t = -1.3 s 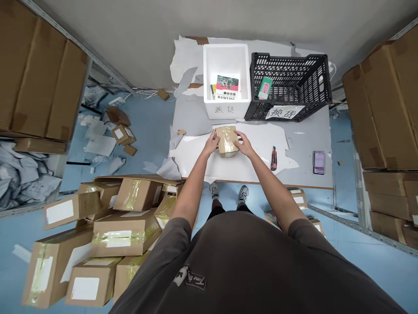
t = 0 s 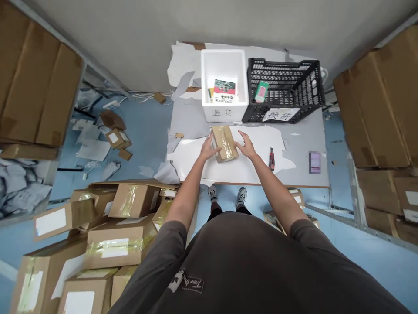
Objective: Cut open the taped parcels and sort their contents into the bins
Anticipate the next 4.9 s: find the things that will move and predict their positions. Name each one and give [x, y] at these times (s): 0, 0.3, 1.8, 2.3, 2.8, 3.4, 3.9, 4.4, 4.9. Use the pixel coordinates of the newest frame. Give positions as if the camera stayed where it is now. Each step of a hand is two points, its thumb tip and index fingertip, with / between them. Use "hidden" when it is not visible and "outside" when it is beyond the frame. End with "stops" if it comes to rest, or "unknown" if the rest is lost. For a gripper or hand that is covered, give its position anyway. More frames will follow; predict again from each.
small taped cardboard parcel: [225, 143] [223, 143] [222, 148] [222, 147] [225, 148] [227, 149] [218, 145] [213, 145] [212, 147]
red and black utility knife: [272, 160] [276, 159] [216, 137] [234, 158] [238, 167] [250, 161] [241, 145] [236, 143] [240, 157]
left hand: [223, 148]/[214, 134] [226, 151]/[218, 134] [225, 152]/[214, 137] [220, 156]/[215, 138] [221, 156]/[217, 138] [224, 159]/[217, 141] [224, 156]/[225, 148] [221, 155]/[223, 146] [219, 157]/[222, 149]
right hand: [233, 142]/[237, 131] [270, 154]/[275, 145] [213, 141]/[218, 137] [223, 156]/[227, 151] [234, 170]/[234, 165] [242, 156]/[247, 157] [232, 147]/[239, 140] [225, 146]/[233, 138] [232, 150]/[233, 154]

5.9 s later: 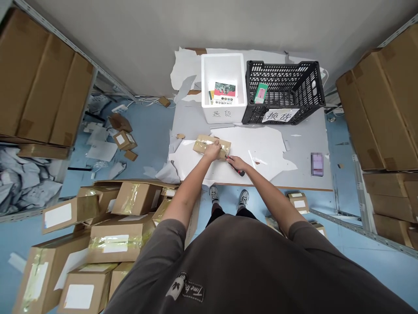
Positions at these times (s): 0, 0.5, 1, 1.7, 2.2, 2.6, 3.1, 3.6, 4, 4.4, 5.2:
red and black utility knife: [236, 167] [245, 160] [240, 154] [240, 151] [236, 151] [243, 150] [235, 142] [234, 150] [235, 142] [240, 154] [241, 163]
left hand: [218, 158]/[221, 149] [218, 152]/[221, 141] [219, 147]/[219, 140] [219, 148]/[219, 141] [217, 148]/[218, 142] [218, 148]/[218, 142] [214, 155]/[212, 146] [211, 164]/[223, 156] [217, 158]/[222, 151] stops
right hand: [227, 159]/[229, 163] [241, 151]/[239, 157] [234, 154]/[237, 154] [235, 153]/[237, 151] [233, 152]/[234, 150] [237, 151]/[240, 151] [226, 141]/[233, 142] [224, 149]/[232, 150] [225, 145]/[233, 144] [233, 148]/[235, 154] [229, 158]/[236, 161]

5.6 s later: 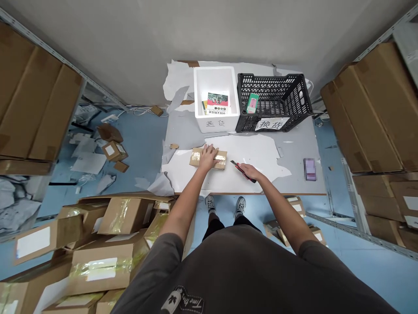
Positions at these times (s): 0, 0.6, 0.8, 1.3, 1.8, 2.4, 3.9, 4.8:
red and black utility knife: [244, 172] [236, 162] [234, 161] [233, 160] [238, 158] [232, 154] [222, 160] [213, 152]
left hand: [218, 160]/[217, 150] [218, 158]/[215, 152] [217, 158]/[215, 152] [216, 158]/[215, 153] [216, 159]/[215, 154] [217, 171]/[210, 156] unknown
right hand: [238, 163]/[238, 171] [233, 163]/[230, 160] [231, 162]/[229, 159] [232, 162]/[230, 158] [236, 160]/[234, 157] [221, 152]/[228, 153] [215, 155]/[220, 157] [210, 153]/[213, 153]

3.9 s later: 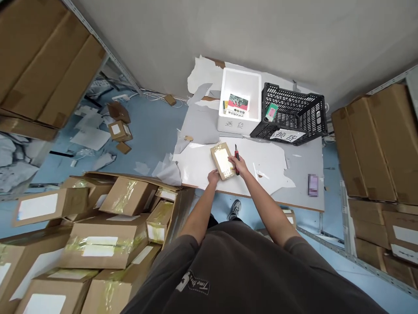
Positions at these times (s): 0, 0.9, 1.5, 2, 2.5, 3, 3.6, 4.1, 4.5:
red and black utility knife: [236, 160] [227, 151] [225, 151] [233, 157] [244, 174] [261, 183] [245, 157] [242, 156] [247, 164]
right hand: [231, 154]/[234, 157] [224, 152]/[226, 152] [222, 161]/[224, 156] [221, 161]/[228, 156] [238, 179]/[240, 175] [254, 179]/[256, 180] [237, 157]/[244, 156] [234, 155]/[240, 154] [242, 156]/[244, 161]

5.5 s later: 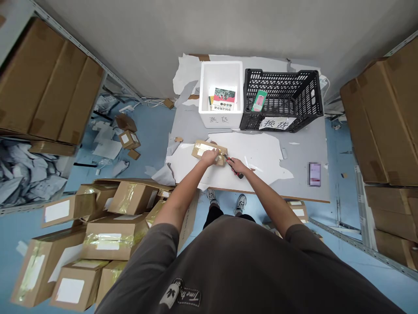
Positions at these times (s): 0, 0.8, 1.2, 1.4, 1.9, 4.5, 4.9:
red and black utility knife: [236, 168] [235, 171] [234, 172] [234, 176] [237, 166] hidden [228, 147]
left hand: [215, 164]/[218, 155] [215, 165]/[218, 155] [215, 164]/[217, 155] [217, 162]/[220, 153] [220, 155]/[220, 145] [204, 163]/[212, 163] [213, 164]/[217, 157]

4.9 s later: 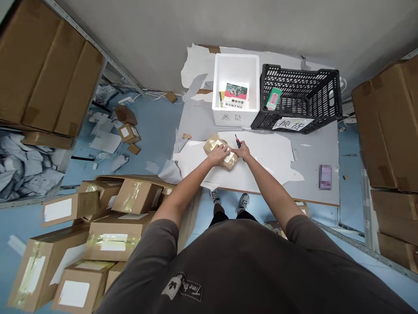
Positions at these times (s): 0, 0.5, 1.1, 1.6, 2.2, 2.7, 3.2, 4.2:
red and black utility knife: [240, 147] [249, 160] [253, 167] [256, 171] [252, 166] [252, 164] [253, 162] [275, 169]
left hand: [224, 164]/[228, 157] [230, 168]/[229, 157] [229, 169]/[228, 155] [232, 161]/[230, 146] [233, 159]/[231, 148] [231, 160]/[230, 153] [231, 161]/[230, 153] [228, 158]/[226, 152]
right hand: [229, 150]/[238, 145] [242, 153]/[243, 157] [243, 167]/[247, 168] [247, 165]/[251, 168] [247, 166]/[246, 164] [245, 165]/[243, 162] [247, 163]/[245, 159] [280, 161]/[277, 169]

